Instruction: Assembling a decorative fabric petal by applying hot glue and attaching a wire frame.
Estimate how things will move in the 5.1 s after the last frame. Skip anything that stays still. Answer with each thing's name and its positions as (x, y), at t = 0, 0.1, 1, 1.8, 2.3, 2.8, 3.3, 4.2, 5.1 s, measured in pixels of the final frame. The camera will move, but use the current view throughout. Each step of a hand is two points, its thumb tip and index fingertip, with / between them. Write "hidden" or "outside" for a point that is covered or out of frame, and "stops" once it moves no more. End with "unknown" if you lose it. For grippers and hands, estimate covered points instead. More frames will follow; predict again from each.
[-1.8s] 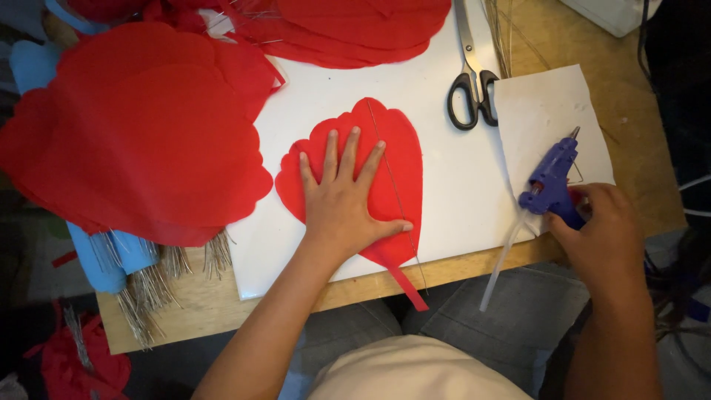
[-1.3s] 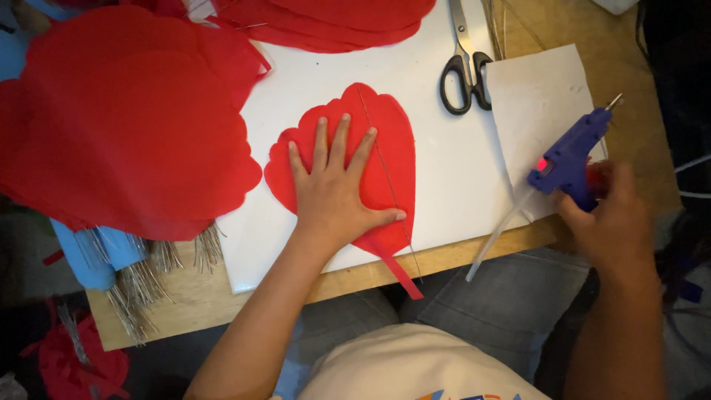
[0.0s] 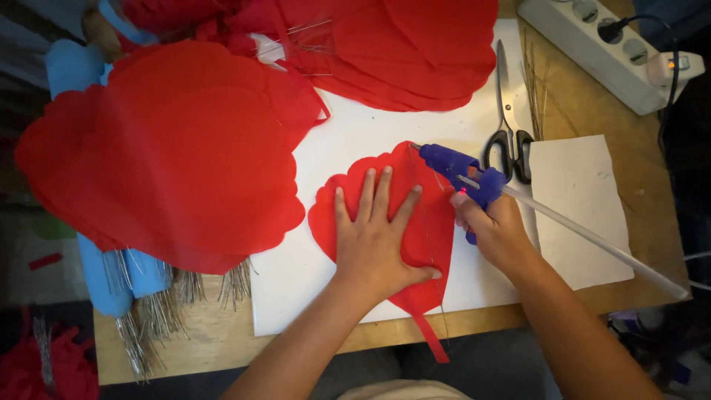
blue hot glue gun: (467, 178) (465, 178) (465, 175) (462, 173) (464, 178) (509, 195) (588, 226) hidden hidden
narrow red fabric strip: (283, 28) (283, 28) (283, 28) (283, 28) (283, 28) (283, 28) (283, 28) outside (439, 31)
right hand: (458, 195)/(460, 218) (456, 195)/(457, 209) (458, 195)/(463, 219) (457, 193)/(461, 212) (457, 195)/(462, 210) (518, 236)/(544, 197) (589, 261)/(610, 233) (288, 48)/(333, 54) outside

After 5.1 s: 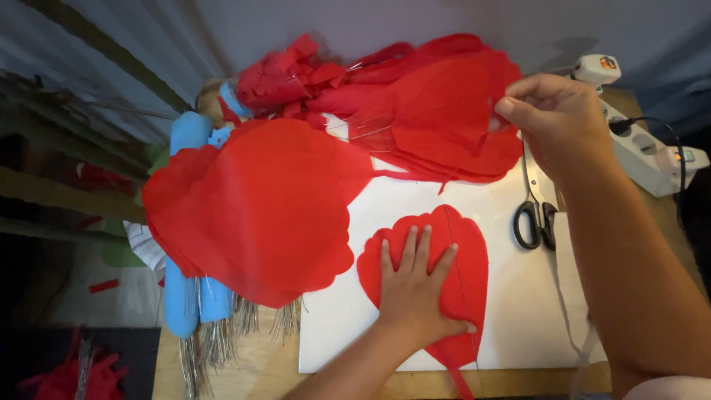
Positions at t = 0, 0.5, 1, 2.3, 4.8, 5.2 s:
narrow red fabric strip: (487, 131) (568, 167) hidden (529, 178) stops
right hand: (498, 106)/(498, 105) (561, 149)/(565, 144) (431, 87)/(428, 87) (312, 60)/(311, 63) unknown

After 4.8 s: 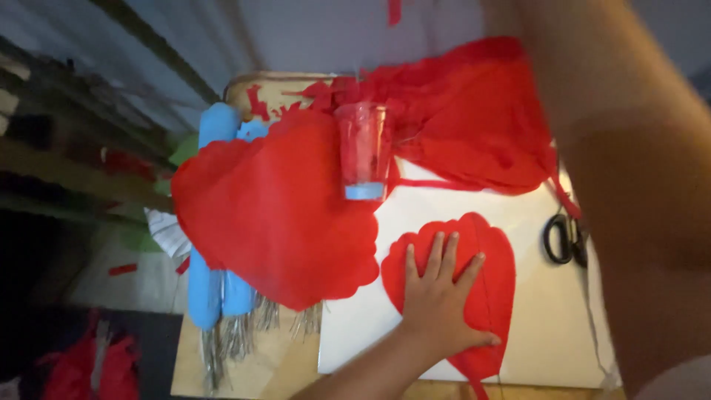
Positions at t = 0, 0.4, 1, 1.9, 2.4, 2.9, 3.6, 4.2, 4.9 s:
narrow red fabric strip: hidden hidden (660, 393) (498, 326) (496, 302) (495, 294) (497, 295) (494, 289) (496, 307)
left hand: (495, 347)/(476, 257) (497, 346)/(479, 257) (502, 342)/(484, 257) (498, 337)/(484, 255) (498, 329)/(479, 245) (495, 325)/(477, 240) (496, 324)/(478, 240) (495, 326)/(481, 240) (495, 323)/(479, 247)

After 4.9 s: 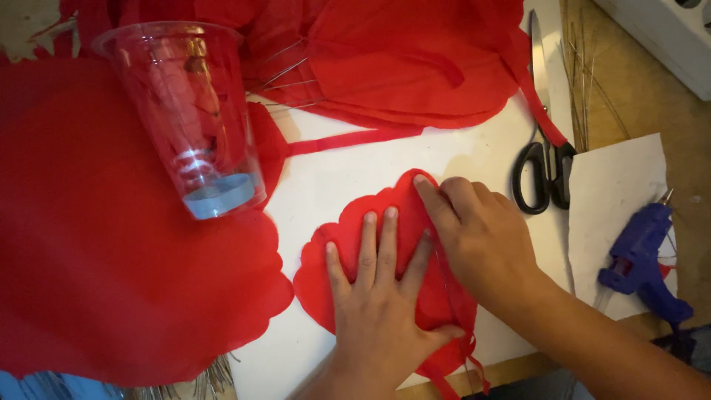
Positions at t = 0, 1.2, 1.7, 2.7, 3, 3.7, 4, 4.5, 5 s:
narrow red fabric strip: (459, 291) (454, 288) (454, 288) (454, 288) (454, 288) (454, 288) (454, 288) (455, 298) (440, 93)
left hand: (458, 332)/(428, 238) (462, 338)/(433, 240) (464, 344)/(431, 246) (468, 377)/(431, 264) (465, 373)/(433, 264) (474, 375)/(438, 268) (472, 380)/(442, 275) (475, 382)/(441, 276) (482, 391)/(443, 275)
right hand: (440, 210)/(425, 176) (479, 210)/(459, 166) (484, 237)/(481, 170) (485, 215)/(491, 134) (445, 242)/(433, 191) (613, 345)/(629, 356) (545, 372)/(558, 390) outside/(528, 398) outside

